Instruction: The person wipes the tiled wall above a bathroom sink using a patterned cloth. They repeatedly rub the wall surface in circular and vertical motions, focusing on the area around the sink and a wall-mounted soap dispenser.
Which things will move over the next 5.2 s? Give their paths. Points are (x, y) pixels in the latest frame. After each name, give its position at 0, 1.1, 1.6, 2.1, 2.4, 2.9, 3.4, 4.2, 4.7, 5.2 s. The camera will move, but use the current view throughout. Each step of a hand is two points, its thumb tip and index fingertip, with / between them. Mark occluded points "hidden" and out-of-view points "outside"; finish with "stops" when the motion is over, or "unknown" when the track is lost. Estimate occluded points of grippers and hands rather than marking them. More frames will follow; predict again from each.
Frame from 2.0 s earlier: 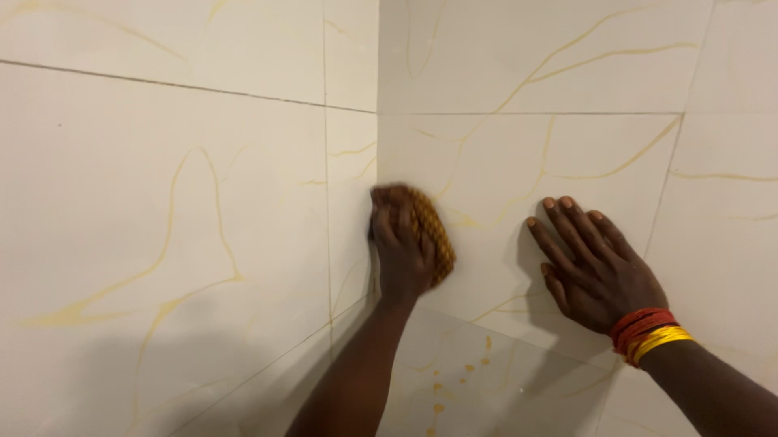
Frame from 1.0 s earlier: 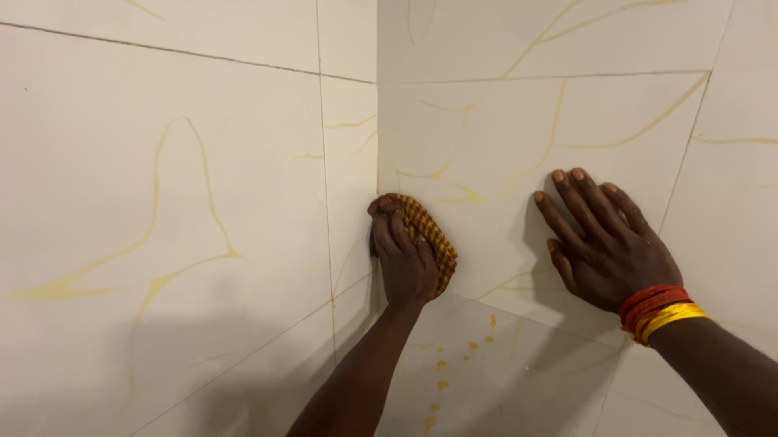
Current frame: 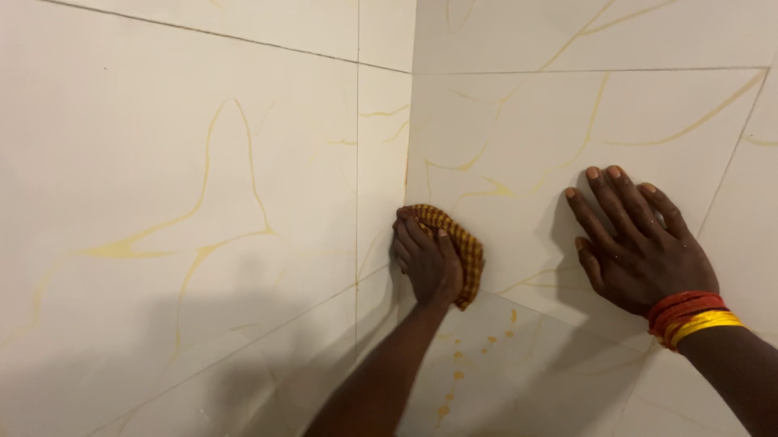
yellow and maroon checked cloth: (447, 249) (445, 214) (431, 342) (484, 332) (564, 344) (441, 338) (493, 332) (433, 369) (489, 408) (510, 401)
left hand: (443, 234)/(404, 213) (444, 200)/(405, 164) (435, 342)/(407, 308) (499, 344)/(477, 305) (573, 369)/(570, 323) (445, 338)/(427, 305) (507, 341)/(487, 302) (436, 364)/(409, 339) (475, 392)/(442, 397) (441, 415)/(445, 397)
right hand: (584, 243)/(571, 188) (584, 246)/(569, 189) (586, 246)/(576, 195) (582, 245)/(570, 192) (583, 244)/(575, 195) (564, 253)/(561, 204) (578, 246)/(571, 198) (581, 245)/(572, 200) (583, 244)/(574, 199) (580, 253)/(571, 205)

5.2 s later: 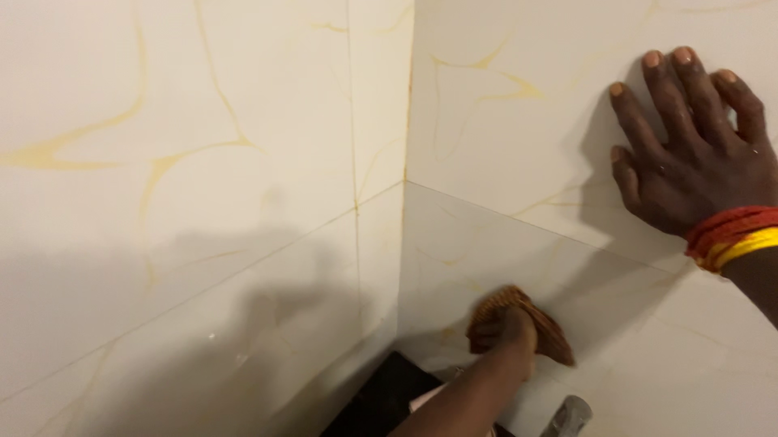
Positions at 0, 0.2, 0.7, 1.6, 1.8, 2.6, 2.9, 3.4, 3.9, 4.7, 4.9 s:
yellow and maroon checked cloth: (520, 318) (491, 313) (464, 326) (444, 330) (450, 327) (475, 323) (478, 329) (495, 348) (449, 322) (422, 336) (433, 351)
left hand: (450, 332)/(454, 315) (440, 342)/(433, 328) (443, 352)/(432, 341) (432, 348)/(429, 334) (436, 345)/(434, 330) (469, 343)/(471, 327) (493, 334)/(480, 331) (506, 345)/(494, 346) (433, 340)/(445, 325) (420, 344)/(418, 324) (434, 338)/(413, 336)
right hand: (625, 155)/(622, 92) (624, 154)/(624, 94) (632, 143)/(628, 83) (626, 148)/(628, 90) (617, 153)/(618, 97) (517, 298)/(495, 260) (520, 295)/(498, 256) (526, 304)/(506, 261) (530, 289)/(507, 250) (505, 299)/(487, 256) (504, 304)/(487, 263)

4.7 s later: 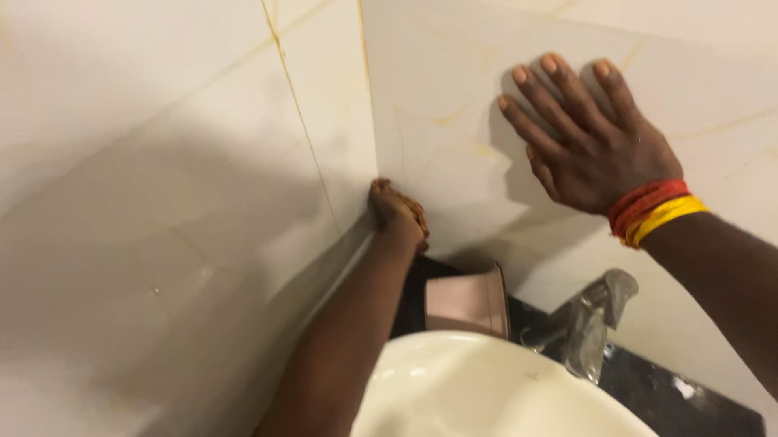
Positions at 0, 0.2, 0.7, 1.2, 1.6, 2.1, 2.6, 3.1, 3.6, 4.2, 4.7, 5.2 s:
yellow and maroon checked cloth: (410, 214) (423, 227) (448, 219) (484, 187) (444, 234) (425, 90) (401, 117) (398, 72) (376, 68) (367, 208) (372, 193) (373, 202)
left hand: (409, 223)/(404, 201) (424, 214)/(399, 214) (460, 215)/(429, 217) (490, 189)/(444, 185) (433, 222)/(412, 231) (447, 106)/(401, 56) (394, 148)/(402, 97) (389, 114)/(405, 66) (370, 75)/outside (365, 251)/(377, 218) (378, 242)/(385, 206) (379, 241)/(386, 205)
right hand: (528, 158)/(505, 98) (522, 166)/(502, 111) (531, 165)/(509, 116) (528, 170)/(503, 120) (518, 167)/(493, 115) (514, 169)/(491, 116) (526, 168)/(497, 113) (520, 159)/(502, 97) (518, 163)/(499, 100) (514, 165)/(489, 106) (475, 187)/(442, 143) (469, 192)/(441, 152)

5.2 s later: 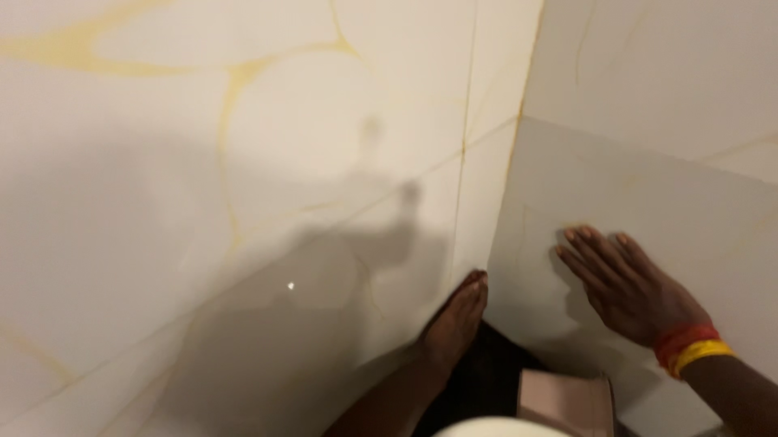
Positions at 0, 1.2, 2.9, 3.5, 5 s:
yellow and maroon checked cloth: (472, 280) hidden hidden hidden (407, 358)
left hand: (472, 320)/(485, 285) (480, 270)/(489, 239) (414, 391)/(415, 389) (424, 366)/(436, 341) (430, 311)/(437, 277)
right hand: (584, 290)/(557, 245) (581, 292)/(556, 246) (587, 293)/(562, 244) (585, 294)/(560, 248) (603, 295)/(578, 250)

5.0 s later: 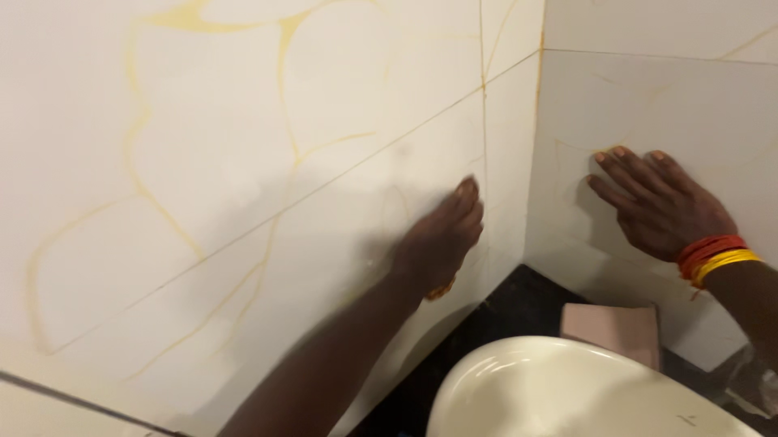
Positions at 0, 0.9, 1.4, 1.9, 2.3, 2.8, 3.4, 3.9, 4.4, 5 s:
yellow and maroon checked cloth: (442, 286) (410, 306) (379, 95) outside outside outside outside outside outside hidden
left hand: (459, 245)/(463, 215) (421, 278)/(417, 269) (356, 93)/outside outside outside outside outside outside outside outside
right hand: (625, 215)/(597, 177) (569, 201)/(550, 172) (379, 102)/(399, 67) outside outside outside outside outside outside unknown

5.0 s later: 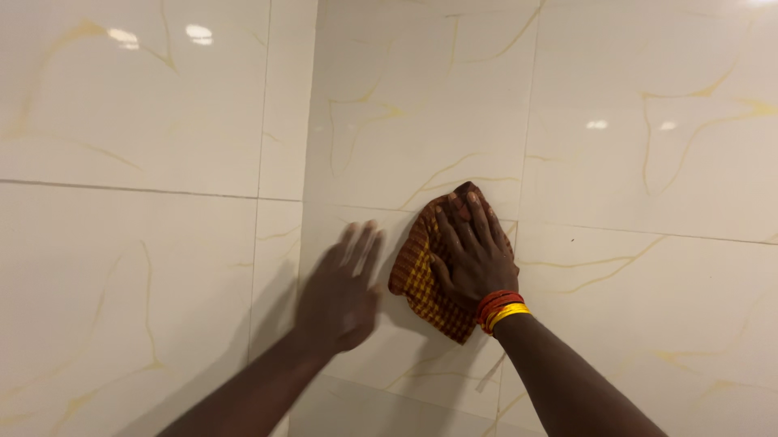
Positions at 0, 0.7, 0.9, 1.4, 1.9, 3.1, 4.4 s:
yellow and maroon checked cloth: (447, 265) (578, 257) (636, 246) (502, 284) (624, 262) (577, 281) (638, 273)
left hand: (380, 285)/(378, 231) (502, 282)/(498, 231) (508, 281)/(495, 229) (485, 253)/(476, 210) (498, 294)/(486, 234) (497, 294)/(499, 241) (495, 282)/(505, 243)
right hand: (434, 255)/(441, 206) (574, 239)/(600, 194) (633, 234)/(676, 189) (481, 270)/(499, 219) (620, 248)/(654, 198) (558, 267)/(582, 218) (632, 257)/(641, 206)

